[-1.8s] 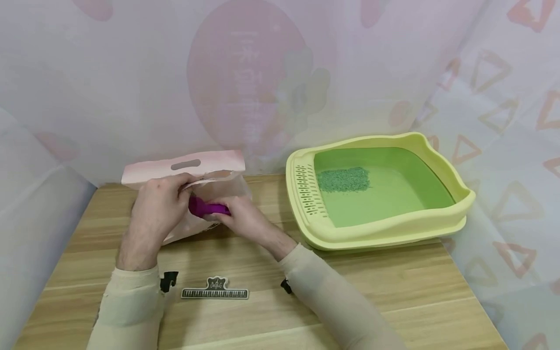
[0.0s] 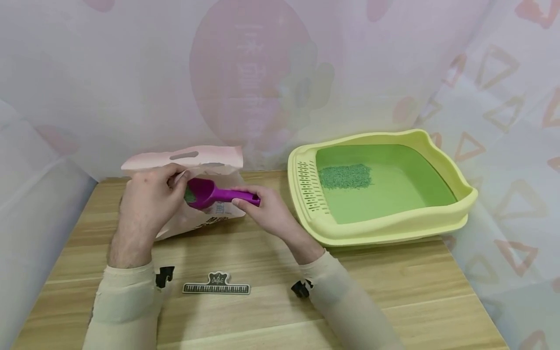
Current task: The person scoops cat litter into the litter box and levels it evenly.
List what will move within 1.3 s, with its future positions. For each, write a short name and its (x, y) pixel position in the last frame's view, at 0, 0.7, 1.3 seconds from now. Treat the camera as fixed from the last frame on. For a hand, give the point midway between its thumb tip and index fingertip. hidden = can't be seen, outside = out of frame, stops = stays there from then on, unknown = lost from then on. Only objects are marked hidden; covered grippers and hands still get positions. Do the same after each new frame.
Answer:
purple plastic scoop: (214, 194) (223, 188) (235, 184)
right hand: (225, 196) (239, 190) (260, 184)

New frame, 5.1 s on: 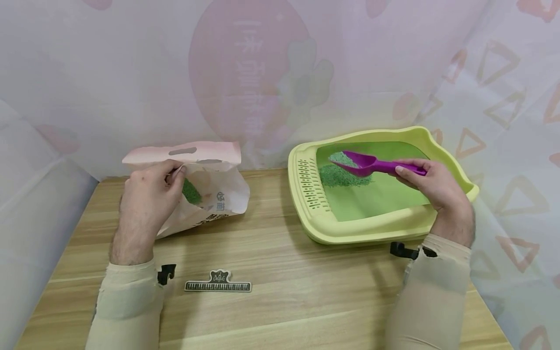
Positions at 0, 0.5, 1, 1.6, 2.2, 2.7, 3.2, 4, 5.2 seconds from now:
purple plastic scoop: (371, 165) (374, 168) (377, 173) (377, 179) (379, 182) (385, 184) (393, 182) (406, 178) (371, 163)
right hand: (387, 169) (389, 172) (392, 174) (392, 179) (394, 182) (400, 182) (405, 181) (414, 177) (377, 165)

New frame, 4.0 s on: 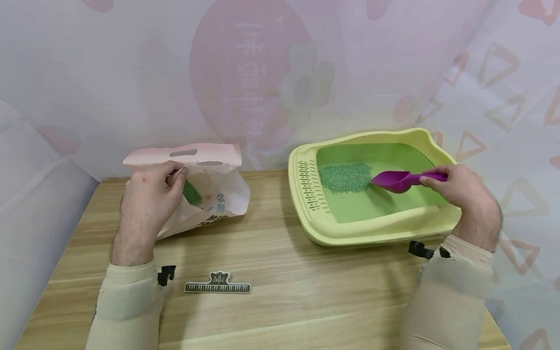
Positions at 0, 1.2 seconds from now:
purple plastic scoop: (406, 180) (371, 164)
right hand: (414, 179) (377, 167)

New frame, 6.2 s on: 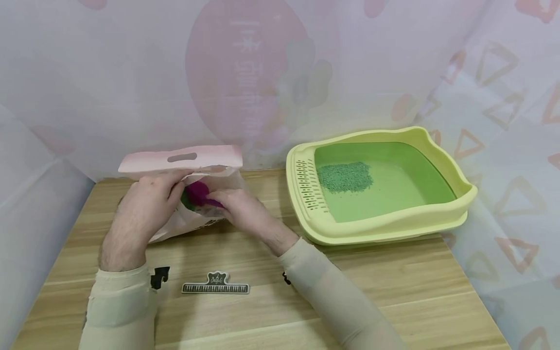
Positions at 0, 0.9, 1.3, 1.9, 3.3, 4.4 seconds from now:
purple plastic scoop: (201, 196) (201, 203) (204, 201) (209, 196) (215, 183) (233, 177)
left hand: (182, 177) (185, 176) (183, 176) (181, 173) (169, 170) (170, 168)
right hand: (203, 203) (200, 208) (208, 203) (217, 197) (229, 185) (256, 178)

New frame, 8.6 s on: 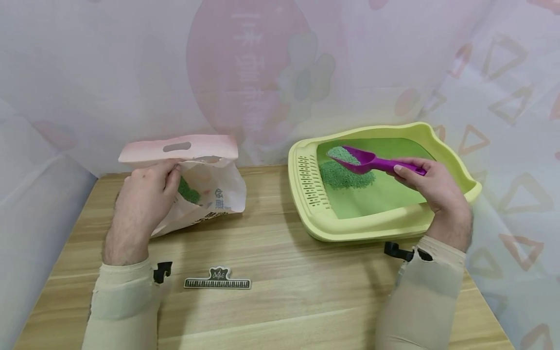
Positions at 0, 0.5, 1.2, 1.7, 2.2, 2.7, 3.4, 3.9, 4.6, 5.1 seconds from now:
purple plastic scoop: (372, 162) (374, 169) (379, 177) (380, 183) (385, 182) (394, 180) (404, 177) (409, 174) (401, 167) (372, 165)
right hand: (384, 167) (388, 171) (393, 179) (393, 183) (397, 183) (404, 181) (413, 179) (415, 176) (407, 171) (375, 166)

